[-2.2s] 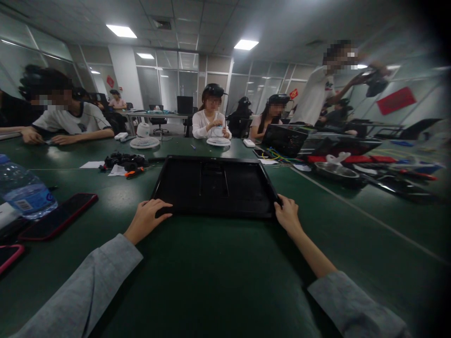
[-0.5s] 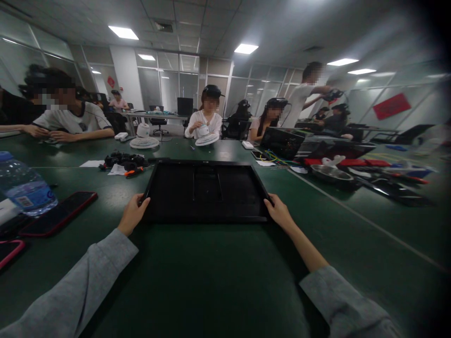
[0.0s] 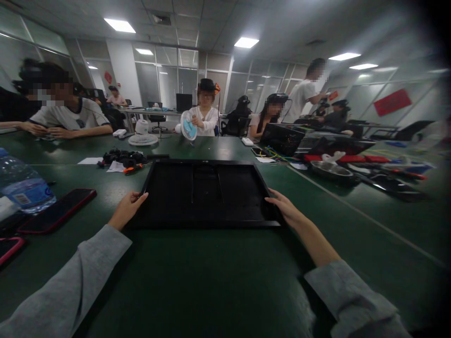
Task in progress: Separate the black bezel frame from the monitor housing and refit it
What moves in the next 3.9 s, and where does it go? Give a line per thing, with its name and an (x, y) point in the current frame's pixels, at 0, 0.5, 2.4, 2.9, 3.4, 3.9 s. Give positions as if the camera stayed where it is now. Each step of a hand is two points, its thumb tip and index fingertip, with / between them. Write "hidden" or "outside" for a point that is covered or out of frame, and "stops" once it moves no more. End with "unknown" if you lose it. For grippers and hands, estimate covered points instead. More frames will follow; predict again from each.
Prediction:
black rectangular bezel frame: (206, 192) (207, 194) (277, 160) (210, 177) (205, 191) (204, 197)
black monitor housing panel: (206, 192) (207, 194) (305, 184) stops
left hand: (149, 194)/(143, 197) (148, 194)/(143, 197) (145, 193)/(147, 195) (148, 198)/(143, 182) (148, 200)/(147, 197) (150, 201)/(148, 197)
right hand: (265, 198)/(264, 188) (262, 198)/(263, 188) (296, 189)/(320, 174) (275, 188)/(286, 174) (262, 200)/(259, 188) (262, 201)/(258, 192)

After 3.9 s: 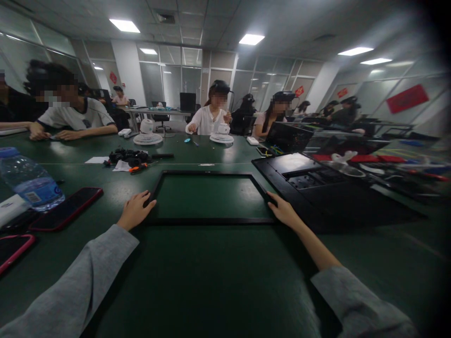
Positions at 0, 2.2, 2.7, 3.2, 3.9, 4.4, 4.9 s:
black rectangular bezel frame: (209, 197) (216, 152) (228, 156) (222, 176) (223, 182) (220, 185) (214, 186)
black monitor housing panel: (316, 185) hidden (220, 186) (219, 184) (220, 183) (219, 185) (215, 187)
left hand: (155, 200)/(154, 196) (164, 198)/(161, 196) (165, 199)/(161, 195) (175, 206)/(170, 199) (175, 208)/(176, 201) (168, 198)/(166, 188) (156, 196)/(152, 191)

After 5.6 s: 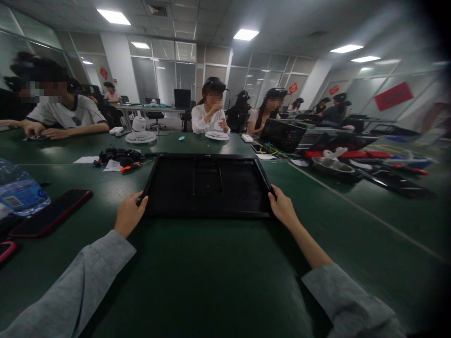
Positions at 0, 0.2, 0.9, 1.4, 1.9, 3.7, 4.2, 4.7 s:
black rectangular bezel frame: (208, 184) (208, 184) (207, 185) (207, 185) (207, 185) hidden (321, 163) (239, 169)
black monitor housing panel: (208, 185) (208, 185) (208, 186) (208, 186) (207, 186) hidden (302, 180) (302, 180)
left hand: (147, 196)/(145, 192) (147, 196)/(145, 193) (147, 197)/(143, 193) (146, 197)/(143, 193) (146, 197)/(143, 193) (144, 193)/(142, 191) (144, 193)/(142, 191) (143, 191)/(137, 181)

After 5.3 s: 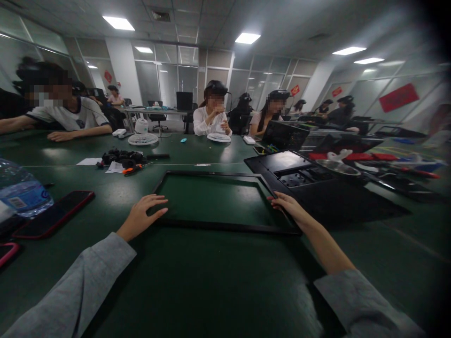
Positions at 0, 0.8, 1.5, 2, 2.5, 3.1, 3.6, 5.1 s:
black rectangular bezel frame: (218, 200) (215, 198) (221, 162) (215, 166) (215, 183) (217, 185) (217, 187) (213, 193)
black monitor housing panel: (306, 183) (306, 183) (258, 184) (232, 184) (214, 187) (215, 185) (216, 188) (214, 193)
left hand: (164, 210)/(166, 200) (168, 222)/(162, 216) (160, 203)/(155, 204) (160, 205)/(153, 203) (170, 214)/(161, 206) (169, 212)/(167, 205) (169, 210)/(168, 209) (153, 197)/(147, 198)
right hand: (271, 201)/(268, 194) (323, 192)/(346, 179) unknown

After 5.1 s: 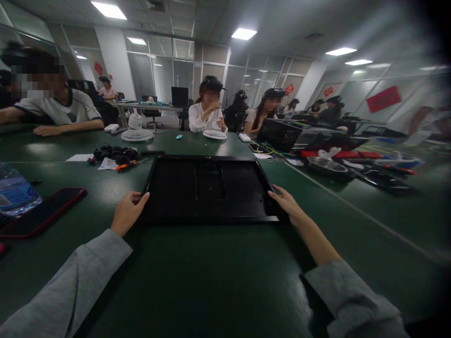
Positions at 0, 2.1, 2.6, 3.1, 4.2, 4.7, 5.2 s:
black rectangular bezel frame: (209, 189) (304, 175) (267, 153) (208, 188) (206, 192) (205, 184) (209, 149)
black monitor housing panel: (209, 190) (297, 179) (298, 177) (298, 177) (298, 177) (302, 180) (283, 175)
left hand: (148, 193)/(142, 195) (140, 191)/(140, 190) (142, 190)/(136, 184) (143, 195)/(135, 179) (163, 217)/(163, 201) (161, 210)/(157, 206) (154, 197)/(150, 195)
right hand: (270, 192)/(271, 186) (327, 204)/(376, 199) (290, 184)/(317, 169) unknown

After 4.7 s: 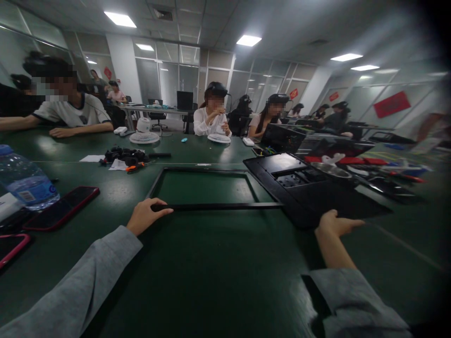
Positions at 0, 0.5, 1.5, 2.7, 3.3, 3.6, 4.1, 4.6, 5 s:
black rectangular bezel frame: (211, 186) (215, 153) (219, 182) (216, 185) stops
black monitor housing panel: (304, 185) (286, 180) (216, 185) stops
left hand: (170, 210)/(166, 206) (164, 197)/(159, 195) (171, 205)/(167, 199) (176, 213)/(172, 207) (166, 199)/(162, 187) (157, 196)/(154, 189) (158, 196)/(156, 192) (157, 196)/(155, 191) (158, 196)/(155, 187)
right hand: (332, 208)/(360, 206) (295, 208)/(324, 208) (274, 195)/(277, 187) (274, 201)/(276, 193) (273, 198)/(276, 191) stops

